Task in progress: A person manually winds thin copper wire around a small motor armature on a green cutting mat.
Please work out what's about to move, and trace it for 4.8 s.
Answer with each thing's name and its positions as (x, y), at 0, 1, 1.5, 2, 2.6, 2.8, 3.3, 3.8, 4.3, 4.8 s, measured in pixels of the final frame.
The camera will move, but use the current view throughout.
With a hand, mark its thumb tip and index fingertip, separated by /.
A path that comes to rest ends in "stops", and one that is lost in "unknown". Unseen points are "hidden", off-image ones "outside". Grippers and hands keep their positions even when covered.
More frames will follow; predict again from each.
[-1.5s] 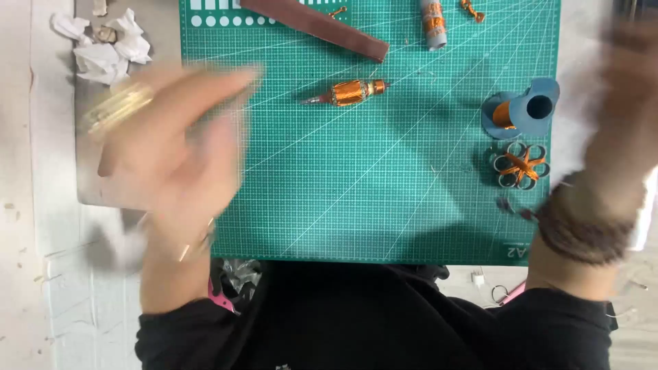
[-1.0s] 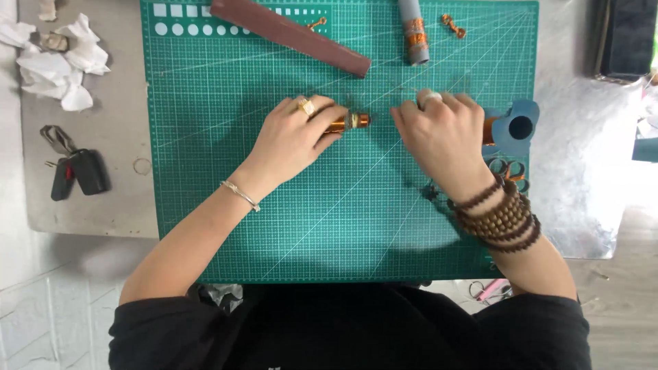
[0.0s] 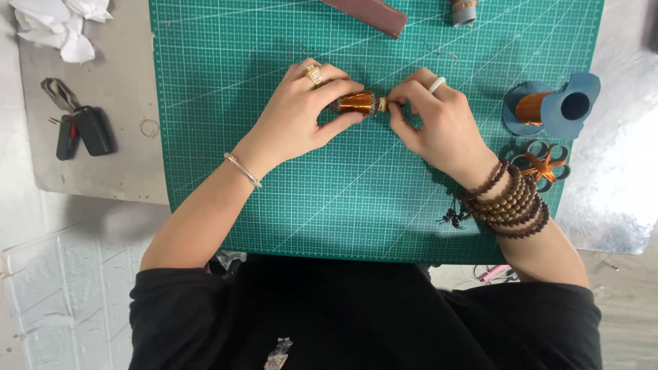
right hand: (390, 104)/(392, 101) (385, 106)/(387, 107) (398, 100)/(402, 101) (387, 101)/(390, 104) (393, 100)/(395, 103) (378, 100)/(380, 104) (361, 106)/(365, 108) (426, 67)/(424, 79) (382, 106)/(382, 103) (383, 108)/(388, 106)

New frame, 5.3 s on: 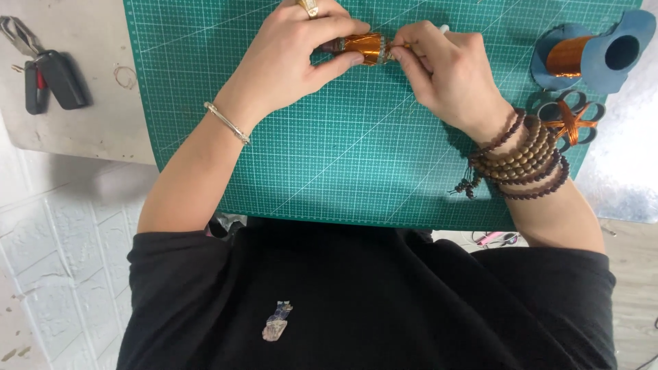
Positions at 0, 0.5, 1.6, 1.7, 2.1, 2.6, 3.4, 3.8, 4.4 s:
left hand: (364, 55)/(366, 29) (364, 60)/(367, 27) (357, 71)/(370, 31) (357, 71)/(370, 30) (356, 73)/(368, 30) (356, 70)/(369, 28) (355, 72)/(368, 10) (357, 71)/(372, 20) (358, 67)/(373, 16)
right hand: (396, 48)/(398, 47) (407, 48)/(404, 54) (397, 48)/(394, 56) (402, 48)/(400, 56) (402, 48)/(398, 53) (410, 47)/(406, 50) (411, 51)/(411, 55) (404, 50)/(406, 59) (450, 54)/(452, 60)

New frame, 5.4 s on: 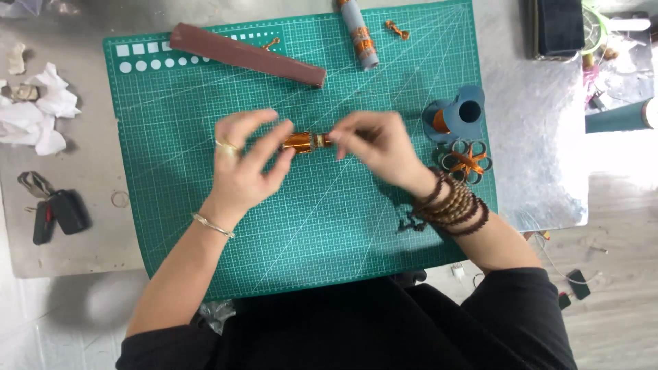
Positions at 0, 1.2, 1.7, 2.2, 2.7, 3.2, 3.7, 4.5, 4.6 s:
left hand: (293, 146)/(291, 124) (282, 140)/(285, 142) (246, 131)/(252, 144) (305, 152)/(304, 146) (288, 140)/(286, 142) (266, 130)/(266, 133) (286, 142)/(284, 145) (306, 164)/(293, 139) (313, 183)/(298, 143)
right hand: (332, 132)/(328, 143) (318, 147)/(316, 161) (340, 123)/(336, 138) (319, 148)/(320, 160) (340, 124)/(339, 139) (346, 112)/(343, 116) (309, 152)/(309, 131) (329, 143)/(326, 141) (331, 145)/(327, 138)

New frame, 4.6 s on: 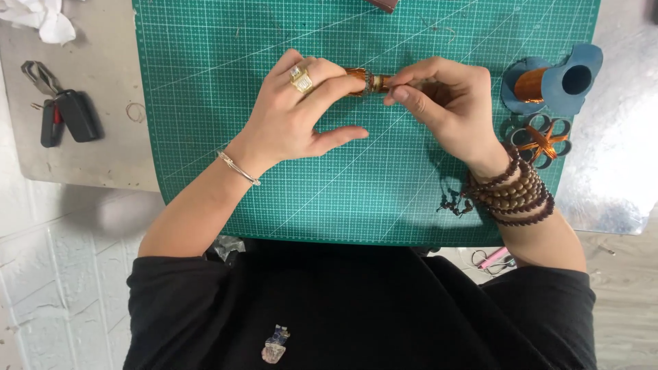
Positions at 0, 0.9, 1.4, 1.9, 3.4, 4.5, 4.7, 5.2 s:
left hand: (369, 137)/(359, 82) (351, 99)/(351, 106) (345, 83)/(345, 68) (344, 84)/(345, 68) (371, 75)/(371, 76) (356, 80)/(360, 79) (353, 81)/(356, 83) (353, 81)/(356, 84)
right hand: (397, 94)/(393, 84) (377, 109)/(376, 104) (393, 78)/(392, 83) (386, 79)/(384, 78) (397, 71)/(396, 67) (388, 73)/(390, 72) (393, 70)/(398, 75) (382, 80)/(383, 84)

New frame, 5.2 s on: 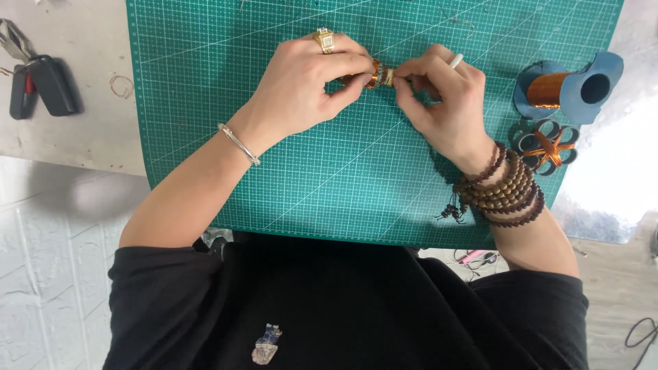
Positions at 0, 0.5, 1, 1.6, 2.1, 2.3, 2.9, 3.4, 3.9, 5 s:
copper-wound motor armature: (366, 75) (368, 76) (368, 77) (368, 77) (367, 77) (367, 77) (368, 76) (366, 76) (365, 77) (385, 79)
left hand: (370, 73)/(371, 76) (370, 72)/(373, 78) (370, 73)/(372, 78) (370, 73)/(372, 78) (371, 72)/(373, 77) (373, 73)/(372, 77) (371, 73)/(371, 80) (371, 75)/(373, 74) (369, 75)/(372, 76) (390, 83)/(387, 78)

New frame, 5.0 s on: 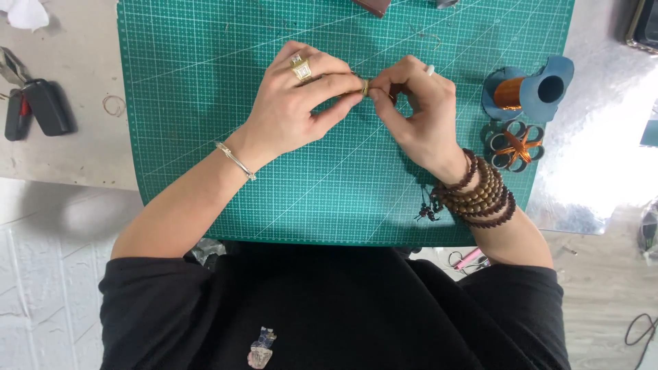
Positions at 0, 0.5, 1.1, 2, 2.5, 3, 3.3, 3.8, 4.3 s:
copper-wound motor armature: (358, 86) (344, 85) (350, 84) (354, 84) (347, 84) (341, 86) (341, 86) (344, 83) (343, 79)
thin copper wire strand: hidden (362, 72) hidden hidden hidden (394, 53) (364, 75) (366, 79) (385, 44)
left hand: (363, 90)/(360, 86) (338, 63)/(337, 52) (347, 73)/(345, 81) (346, 81)/(347, 85) (327, 70)/(326, 82) (229, 8)/(243, 24) (353, 92)/(350, 62) (340, 88)/(345, 95) (236, 9)/(262, 48)
right hand: (372, 87)/(378, 93) (389, 74)/(387, 84) (377, 91)/(370, 95) (373, 103)/(371, 104) (369, 104)/(366, 110) (415, 67)/(408, 79) (384, 87)/(380, 89) (392, 79)/(397, 91) (430, 56)/(427, 64)

